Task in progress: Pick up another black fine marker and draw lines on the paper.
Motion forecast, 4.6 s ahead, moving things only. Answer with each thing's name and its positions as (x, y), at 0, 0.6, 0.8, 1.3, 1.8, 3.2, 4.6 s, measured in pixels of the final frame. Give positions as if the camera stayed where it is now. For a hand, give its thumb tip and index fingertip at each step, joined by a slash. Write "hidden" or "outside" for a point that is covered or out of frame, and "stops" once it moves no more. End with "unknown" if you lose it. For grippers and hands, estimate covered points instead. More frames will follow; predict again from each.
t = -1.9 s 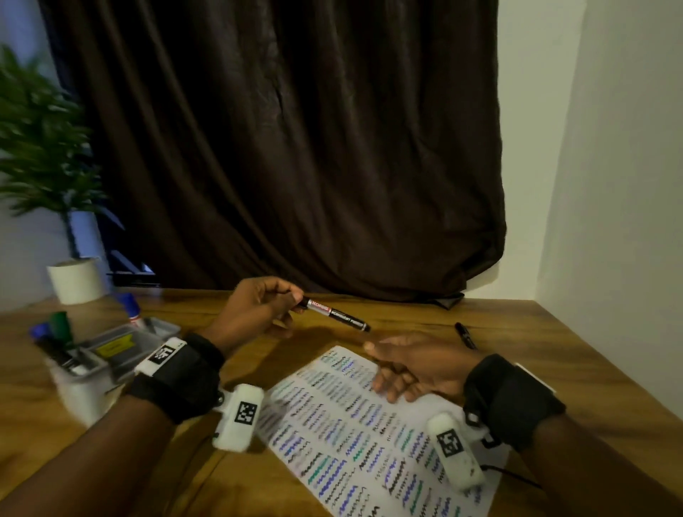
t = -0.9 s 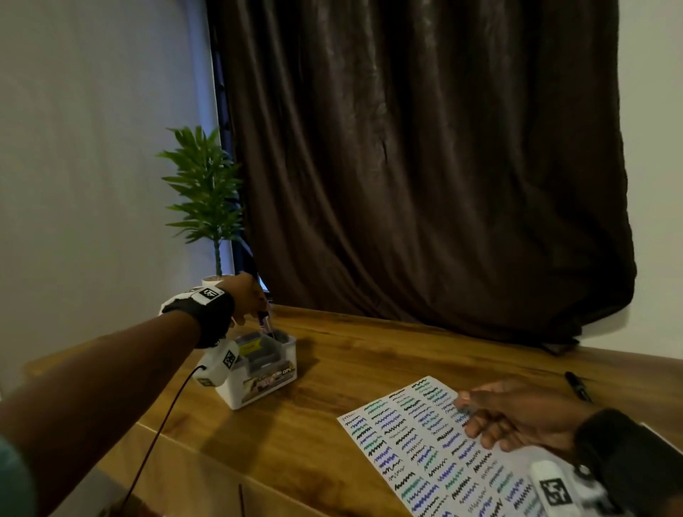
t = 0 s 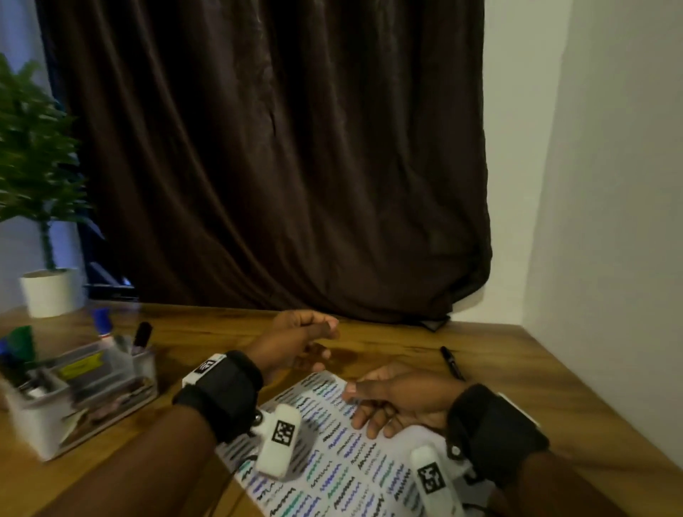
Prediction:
all-black fine marker: (452, 365) (452, 365) (452, 370) (377, 334) (367, 340) (369, 340) (371, 335)
black marker cap: (447, 355) (447, 355) (443, 356) (359, 333) (353, 343) (352, 337) (350, 332)
left hand: (337, 326)/(339, 329) (337, 331)/(341, 335) (337, 331)/(344, 332) (342, 328)/(346, 328) (351, 334)/(356, 349) (350, 339)/(357, 329) (346, 340)/(351, 326)
right hand: (346, 383)/(345, 399) (436, 338)/(446, 347) (432, 351)/(454, 347) (385, 346)/(390, 349) (352, 343)/(355, 343) (359, 351)/(363, 331) (369, 340)/(369, 333)

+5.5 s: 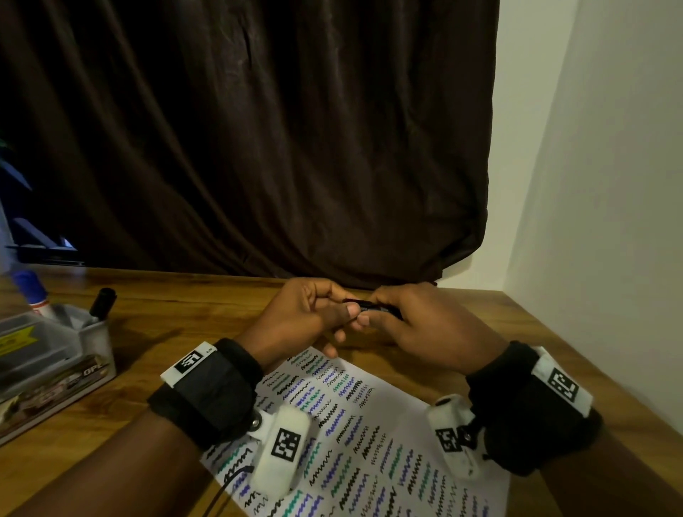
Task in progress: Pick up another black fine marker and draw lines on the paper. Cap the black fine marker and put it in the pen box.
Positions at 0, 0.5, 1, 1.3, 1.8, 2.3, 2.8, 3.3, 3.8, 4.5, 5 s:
all-black fine marker: (378, 308) (381, 305) (415, 333) (386, 312) (384, 343) (384, 356) (385, 354) (388, 351) (390, 351) (395, 345) (401, 287)
black marker cap: (353, 304) (358, 302) (334, 332) (329, 331) (328, 332) (328, 334) (327, 334) (328, 335) (328, 334) (327, 335) (335, 295)
left hand: (354, 309)/(357, 311) (352, 301)/(355, 305) (334, 317)/(332, 335) (329, 317)/(322, 331) (328, 319)/(323, 338) (329, 319)/(326, 339) (328, 320)/(327, 341) (328, 321)/(327, 341) (329, 321)/(327, 341) (328, 322)/(326, 339) (330, 293)/(337, 296)
right hand: (357, 314)/(361, 319) (361, 309)/(364, 310) (393, 303)/(375, 317) (376, 319)/(375, 306) (372, 355)/(364, 361) (374, 372)/(367, 373) (372, 368)/(367, 371) (376, 365)/(371, 370) (377, 362)/(374, 368) (381, 354)/(380, 363) (392, 279)/(374, 282)

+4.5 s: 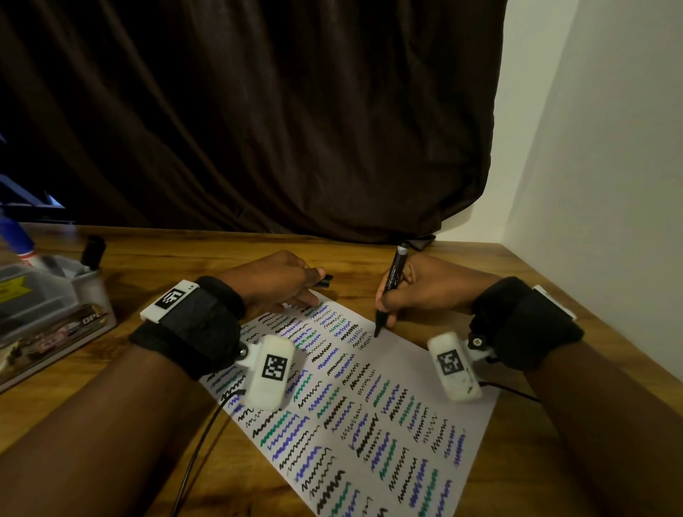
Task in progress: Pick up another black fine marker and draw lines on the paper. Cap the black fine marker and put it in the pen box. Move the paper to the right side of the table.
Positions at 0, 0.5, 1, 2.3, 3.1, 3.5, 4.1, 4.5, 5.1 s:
all-black fine marker: (392, 289) (396, 233) (382, 236) (194, 157) (40, 251) stops
black marker cap: (323, 281) (329, 242) (339, 241) (138, 134) (16, 222) (33, 238) (38, 241) stops
white paper with colored scribbles: (352, 398) (352, 398) (352, 398) (352, 398) (352, 398) (352, 398) (352, 398) (468, 399) (613, 408)
left hand: (324, 270)/(323, 288) (326, 240)/(333, 243) (328, 238)/(335, 240) (117, 113)/(131, 120) (20, 214)/(8, 225) (34, 225)/(23, 224) (223, 389)/(223, 360) (425, 486)/(402, 414) (448, 495)/(406, 408)
right hand: (378, 300)/(376, 309) (389, 224)/(371, 228) (378, 240)/(374, 232) (351, 288)/(347, 285) (349, 313)/(342, 317) (350, 316)/(342, 317) (378, 362)/(367, 342) (519, 482)/(502, 407) outside/(665, 451)

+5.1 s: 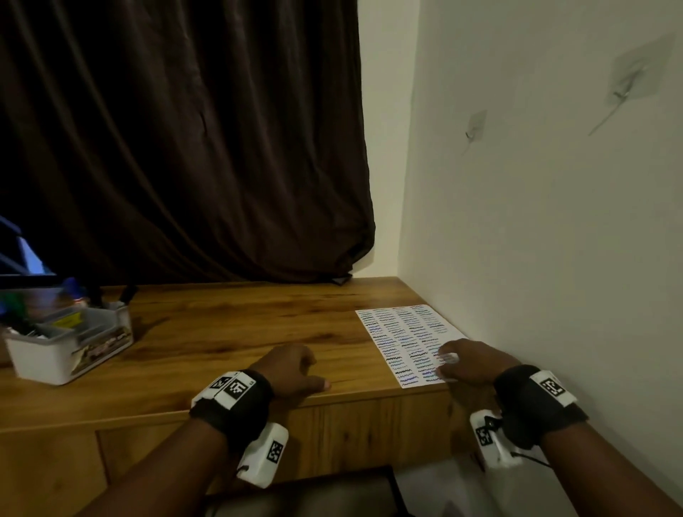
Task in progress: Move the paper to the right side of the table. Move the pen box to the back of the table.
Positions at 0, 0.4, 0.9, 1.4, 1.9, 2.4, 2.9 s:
black marker with white and red label: (127, 296) (127, 296) (127, 296) (127, 296) (177, 265) (215, 262) hidden
all-black fine marker: (96, 296) (96, 296) (96, 296) (96, 296) (168, 261) hidden hidden
white paper with colored scribbles: (414, 342) (397, 317) (397, 317) hidden hidden hidden hidden
white compartmented pen box: (70, 341) (70, 341) (70, 341) (70, 341) (144, 280) (184, 277) (188, 269)
left hand: (331, 381)/(317, 356) (198, 384)/(189, 384) (61, 367)/(27, 355) (47, 359)/(45, 349) (122, 270)/(119, 269) (161, 280)/(167, 277) (168, 269)/(165, 273)
right hand: (436, 371)/(438, 359) (300, 342)/(303, 341) (156, 304)/(159, 309) (130, 296)/(127, 311) (179, 276)/(174, 273) (208, 265)/(210, 267) (214, 270)/(206, 267)

